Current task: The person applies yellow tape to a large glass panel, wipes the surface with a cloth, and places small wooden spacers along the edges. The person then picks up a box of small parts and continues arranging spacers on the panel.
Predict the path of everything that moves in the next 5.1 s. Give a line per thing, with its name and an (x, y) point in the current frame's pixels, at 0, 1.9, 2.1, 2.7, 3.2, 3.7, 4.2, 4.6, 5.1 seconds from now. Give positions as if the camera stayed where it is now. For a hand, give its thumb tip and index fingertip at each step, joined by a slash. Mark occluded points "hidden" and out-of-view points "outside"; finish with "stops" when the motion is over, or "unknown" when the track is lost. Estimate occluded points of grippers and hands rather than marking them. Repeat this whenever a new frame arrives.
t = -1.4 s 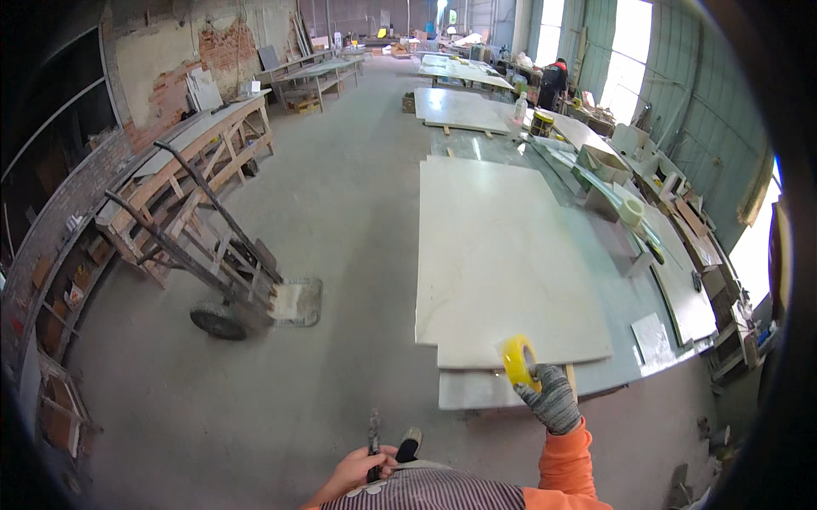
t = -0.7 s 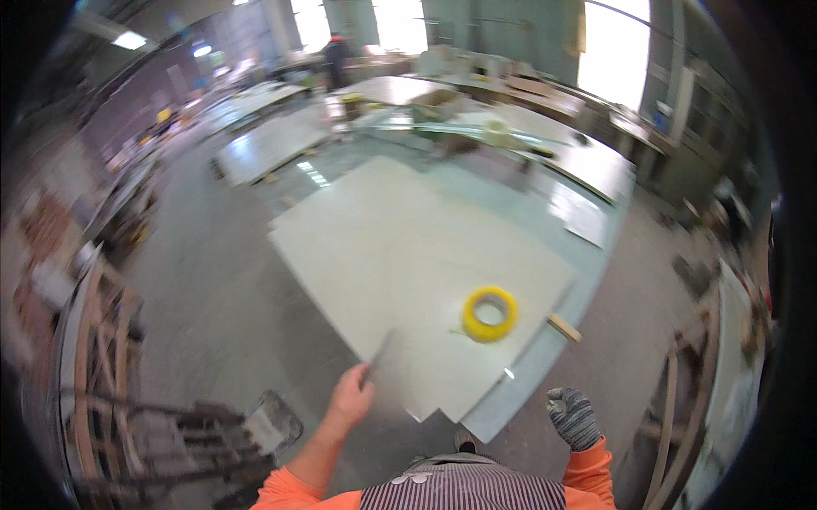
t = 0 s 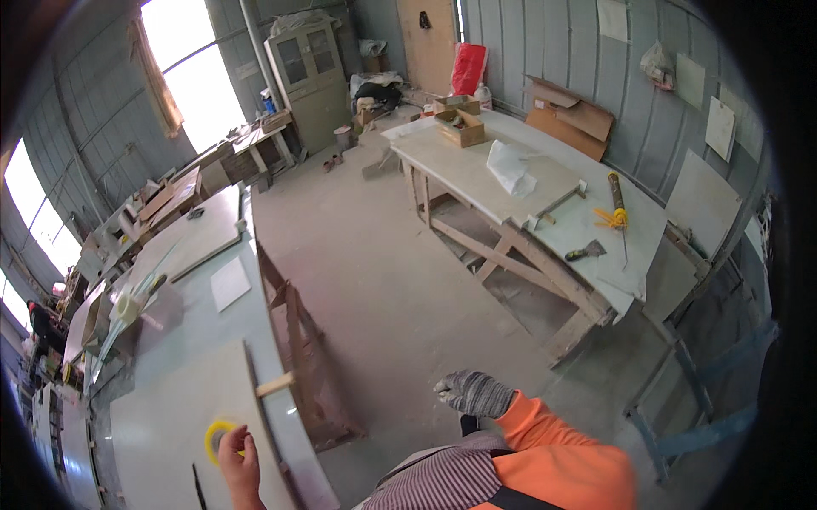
open cardboard box of small parts: (460, 126) (462, 122) (473, 123) (609, 263) (612, 491) outside hidden outside (130, 488)
white foam wiping sheet: (511, 168) (625, 393) (565, 362) (568, 372) (455, 494) outside outside outside outside
left hand: (247, 439)/(243, 430) (455, 141)/(460, 146) (463, 135)/(470, 139) (582, 235)/(584, 247) (634, 451)/(627, 457) outside unknown
right hand: (442, 396)/(439, 388) (523, 457)/(525, 468) (487, 412)/(483, 428) (498, 436)/(497, 445) (416, 479)/(408, 483) (423, 509)/(404, 503) outside outside outside

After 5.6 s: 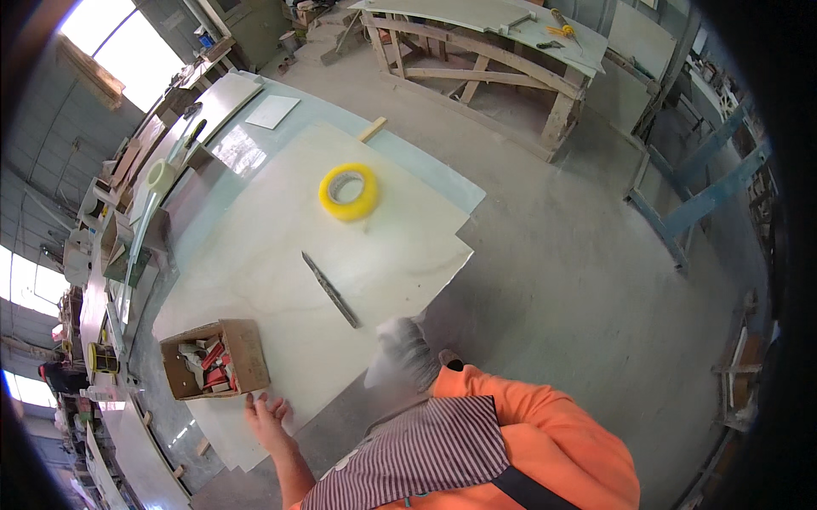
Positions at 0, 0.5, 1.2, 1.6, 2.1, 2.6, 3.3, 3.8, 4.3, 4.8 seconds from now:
white foam wiping sheet: (394, 353) (423, 306) (498, 279) (459, 283) (423, 371) (435, 317) (488, 298) (476, 288) (466, 286) (418, 350)
left hand: (257, 402)/(254, 393) (322, 416)/(308, 395) (320, 416)/(305, 395) (315, 416)/(303, 396) (375, 421)/(371, 413) (358, 445)/(357, 439) (348, 442)/(347, 434) (346, 448)/(345, 442) (350, 450)/(349, 443) (351, 461)/(350, 452)
right hand: (378, 339)/(385, 327) (415, 301)/(427, 284) (502, 266)/(504, 251) (464, 268)/(461, 261) (430, 359)/(422, 336) (440, 321)/(432, 301) (492, 285)/(503, 274) (491, 259)/(482, 260) (482, 241)/(446, 235) (408, 316)/(399, 324)

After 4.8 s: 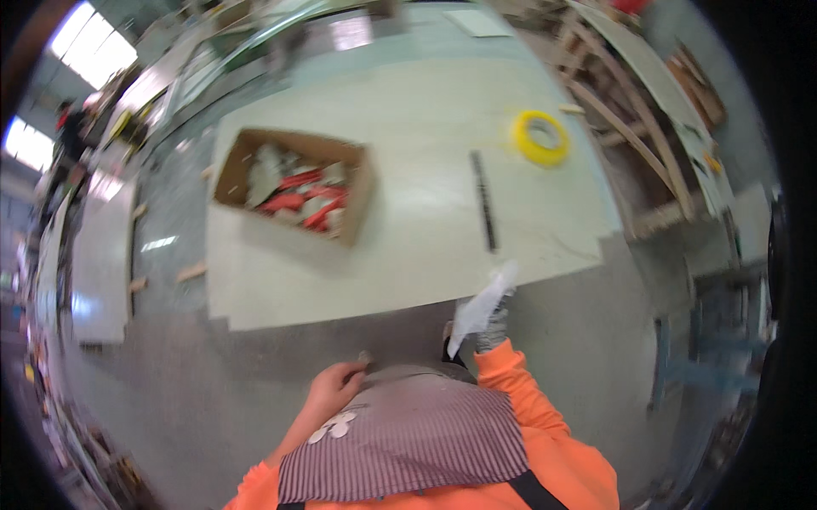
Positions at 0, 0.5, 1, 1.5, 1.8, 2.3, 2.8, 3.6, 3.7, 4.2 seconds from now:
white foam wiping sheet: (481, 307) (357, 329) (279, 335) (157, 328) (167, 236) (175, 221) stops
left hand: (360, 377)/(360, 367) (306, 404)/(306, 395) (279, 428)/(279, 420) (272, 432)/(271, 425) (275, 425)/(275, 418) (256, 363)/(247, 345) (246, 336)/(234, 327) (358, 323)/(362, 316) (376, 313)/(380, 311) (378, 305)/(381, 307)
right hand: (498, 273)/(483, 274) (337, 325)/(343, 321) (275, 323)/(275, 316) (123, 300)/(135, 303) (175, 266)/(181, 250) (390, 351)/(388, 345) (565, 274)/(559, 273) (559, 274)/(553, 279) (528, 277)/(517, 282) (541, 268)/(543, 270)

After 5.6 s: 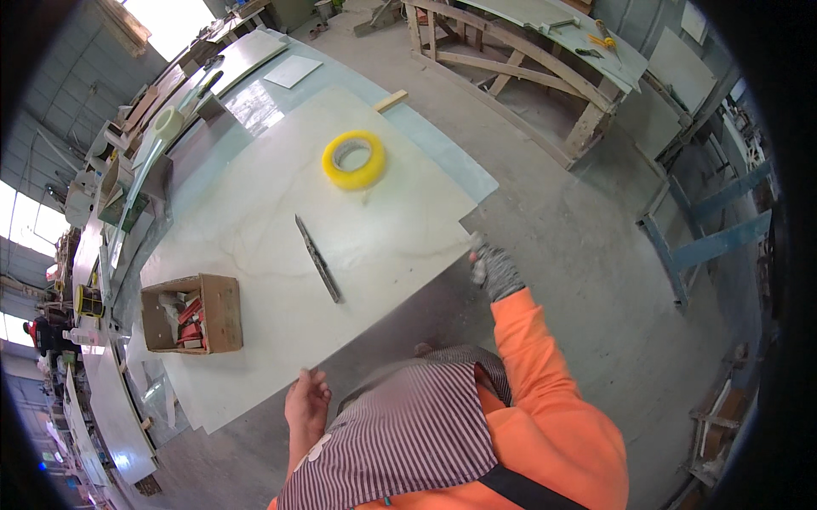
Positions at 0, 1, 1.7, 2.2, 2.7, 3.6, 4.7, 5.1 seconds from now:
right hand: (481, 231)/(475, 252) (453, 273)/(451, 282) (441, 278)/(442, 287) (455, 272)/(457, 279) (446, 276)/(447, 283) (462, 265)/(463, 270) (481, 251)/(482, 246) (425, 287)/(433, 254)

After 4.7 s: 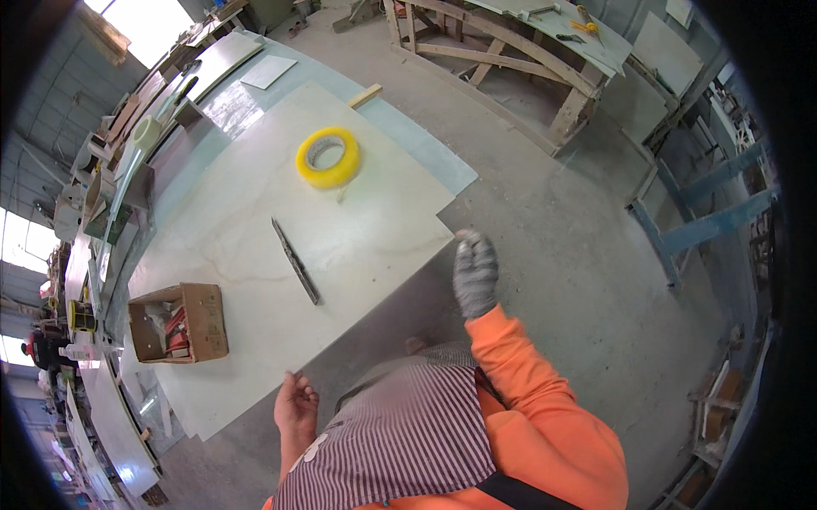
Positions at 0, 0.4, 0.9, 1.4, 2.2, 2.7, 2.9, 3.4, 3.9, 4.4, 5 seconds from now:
long dark metal blade: (295, 261) (295, 261) (295, 261) (295, 261) (295, 261) (295, 261) (295, 261) (295, 261) (309, 237) (303, 235) (272, 278)
left hand: (284, 374)/(296, 376) (283, 374)/(294, 376) (286, 373)/(294, 375) (288, 372)/(296, 375) (304, 368)/(311, 368) (309, 384)/(313, 366) (306, 387)/(305, 371) (283, 398)/(282, 385) (273, 384)/(283, 374) (282, 367)/(295, 359) (228, 432)/(222, 428)
right hand: (462, 244)/(463, 239) (407, 284)/(414, 250) (422, 271)/(422, 270) (423, 253)/(420, 271) (386, 295)/(386, 310) (358, 314)/(357, 331) (353, 323)/(353, 340) (347, 249)/(345, 253) (340, 252)/(324, 235) (328, 241)/(314, 223) (264, 273)/(249, 264)

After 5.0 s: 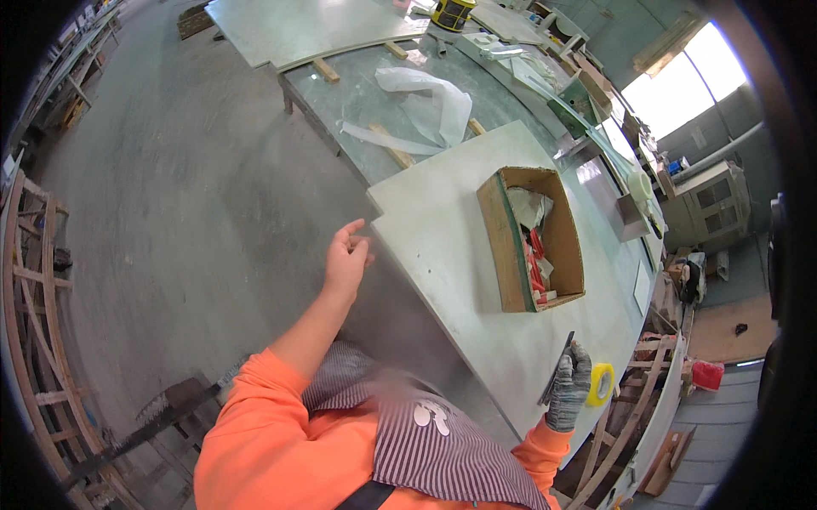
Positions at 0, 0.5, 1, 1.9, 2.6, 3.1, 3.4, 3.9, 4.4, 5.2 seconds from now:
small gray block: hidden hidden hidden hidden (610, 386) (609, 380) (611, 351) stops
left hand: (364, 241)/(362, 224) (355, 252)/(366, 229) (355, 219)/(366, 202) (520, 263)/(523, 251) (605, 382)/(615, 379) (619, 360)/(620, 355) (622, 326)/(610, 319) (626, 331)/(611, 324) stops
right hand: (564, 360)/(571, 346) (546, 341)/(560, 323) (531, 312)/(545, 298) (509, 418)/(520, 412) (605, 414)/(620, 403) (609, 385)/(608, 385) (610, 359)/(610, 357) (616, 356)/(618, 352) (622, 346)/(614, 351) (614, 354)/(615, 351)

